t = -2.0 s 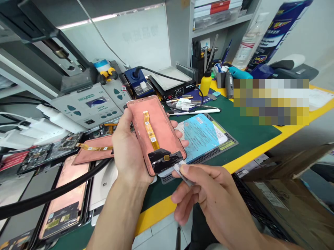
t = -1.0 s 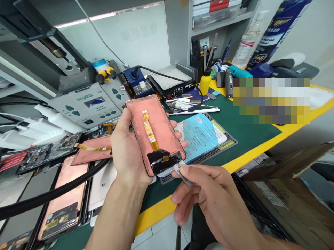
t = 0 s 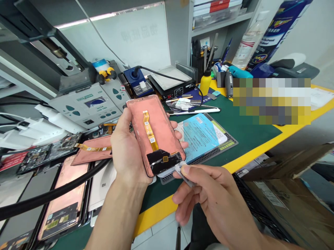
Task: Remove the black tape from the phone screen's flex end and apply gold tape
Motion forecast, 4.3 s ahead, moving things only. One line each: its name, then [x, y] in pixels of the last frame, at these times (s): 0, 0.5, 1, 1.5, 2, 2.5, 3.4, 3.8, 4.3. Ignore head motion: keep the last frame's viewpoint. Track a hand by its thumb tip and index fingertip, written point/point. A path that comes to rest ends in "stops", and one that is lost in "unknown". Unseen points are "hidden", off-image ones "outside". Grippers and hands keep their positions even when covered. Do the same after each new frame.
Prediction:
razor blade: [184, 174] [184, 174] [181, 169] [184, 160] [177, 149] [177, 148] [163, 177] [154, 179] [159, 177]
black tape: [164, 160] [163, 161] [162, 158] [160, 150] [158, 145] [158, 144] [160, 150] [159, 151] [158, 154]
left hand: [131, 108]/[167, 112] [133, 107]/[168, 112] [130, 109]/[165, 111] [127, 113]/[156, 107] [127, 116]/[153, 108] [129, 116]/[155, 108] [125, 116]/[153, 109] [126, 115]/[152, 110] [123, 113]/[152, 109]
right hand: [180, 167]/[178, 186] [179, 165]/[178, 193] [178, 165]/[177, 193] [201, 166]/[200, 145] [190, 149]/[182, 149] [188, 145]/[179, 152] [169, 173]/[184, 182] [167, 158]/[181, 178] [168, 167]/[180, 179]

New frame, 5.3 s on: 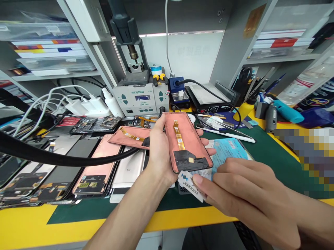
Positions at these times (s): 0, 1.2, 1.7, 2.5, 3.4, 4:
razor blade: [192, 185] [189, 186] [188, 185] [189, 184] [198, 170] [197, 168]
left hand: [169, 116]/[196, 122] [165, 115]/[194, 121] [164, 115]/[192, 121] [164, 115]/[192, 118] [162, 116]/[186, 121] [162, 116]/[185, 122]
right hand: [219, 181]/[198, 187] [201, 185]/[194, 182] [202, 186]/[194, 182] [198, 185]/[194, 179] [201, 170]/[198, 173] [205, 171]/[201, 176]

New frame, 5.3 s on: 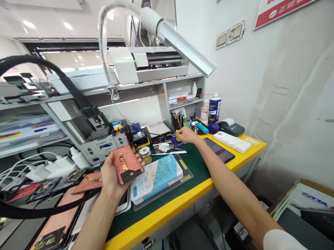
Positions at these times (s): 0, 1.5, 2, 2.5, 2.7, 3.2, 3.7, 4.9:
metal tweezers: hidden hidden hidden hidden hidden hidden [173, 142] [144, 169]
left hand: [116, 152]/[132, 149] [120, 152]/[135, 149] [120, 152]/[135, 148] [123, 153]/[136, 149] [121, 153]/[136, 150] [121, 153]/[136, 148] [121, 153]/[136, 148] [107, 153]/[125, 151]
right hand: [174, 135]/[176, 133] [184, 125]/[186, 123] [184, 126]/[187, 123] [174, 143]/[175, 141] [173, 145]/[174, 143] [173, 144]/[174, 142] [172, 143]/[173, 141] [144, 171]/[141, 169]

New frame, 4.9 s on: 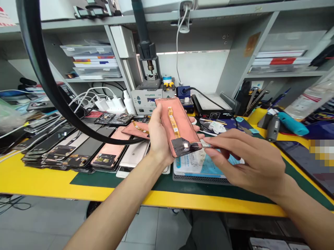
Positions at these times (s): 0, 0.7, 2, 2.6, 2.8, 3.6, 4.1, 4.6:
metal tweezers: [210, 147] [197, 152] [195, 151] stops
left hand: [162, 105]/[186, 111] [164, 110]/[184, 115] [164, 110]/[184, 116] [166, 110]/[184, 116] [166, 109]/[184, 116] [169, 110]/[185, 117] stops
right hand: [209, 150]/[206, 145] [197, 156]/[199, 150] [197, 156]/[198, 151] [197, 154]/[197, 151] [198, 154]/[197, 153] [200, 153]/[198, 152] stops

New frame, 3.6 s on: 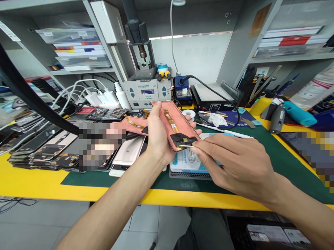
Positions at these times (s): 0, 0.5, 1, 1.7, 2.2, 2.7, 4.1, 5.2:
phone screen with copper backing: [176, 126] [177, 126] [177, 125] [175, 124] [177, 124] [181, 125] [182, 125] [185, 126]
metal tweezers: [192, 147] [192, 146] [193, 145] [215, 145] [208, 161] [216, 155] [223, 137] [222, 132]
black tape: [183, 140] [184, 139] [184, 139] [182, 141] [185, 144] [187, 145] [189, 143] [190, 143]
left hand: [162, 102]/[181, 109] [163, 102]/[183, 110] [162, 101]/[183, 110] [162, 100]/[181, 109] [165, 100]/[184, 111] [175, 99]/[192, 115] [175, 94]/[194, 113] [182, 95]/[198, 113]
right hand: [198, 150]/[196, 148] [198, 148]/[195, 147] [198, 148]/[194, 146] [192, 156]/[192, 144] [193, 156]/[185, 155] [197, 153]/[191, 158] [198, 148]/[197, 157] [197, 146]/[204, 159]

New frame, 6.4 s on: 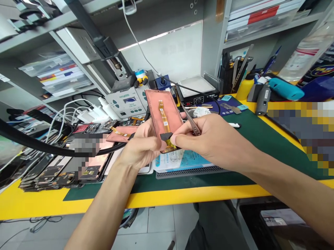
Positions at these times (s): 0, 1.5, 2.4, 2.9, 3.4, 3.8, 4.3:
phone screen with copper backing: [165, 119] [163, 117] [160, 116] [157, 113] [152, 114] stops
metal tweezers: [192, 122] [194, 120] [198, 119] [201, 118] [196, 123] [198, 115] [190, 132]
left hand: [168, 147]/[179, 111] [168, 148]/[182, 109] [168, 144]/[180, 109] [166, 141]/[175, 106] [165, 136]/[168, 117] [164, 138]/[172, 108] [170, 143]/[178, 116]
right hand: [179, 141]/[193, 149] [180, 140]/[187, 147] [180, 135]/[179, 143] [179, 134]/[180, 144] [175, 134]/[174, 144] [174, 126]/[175, 131] [176, 139]/[177, 147]

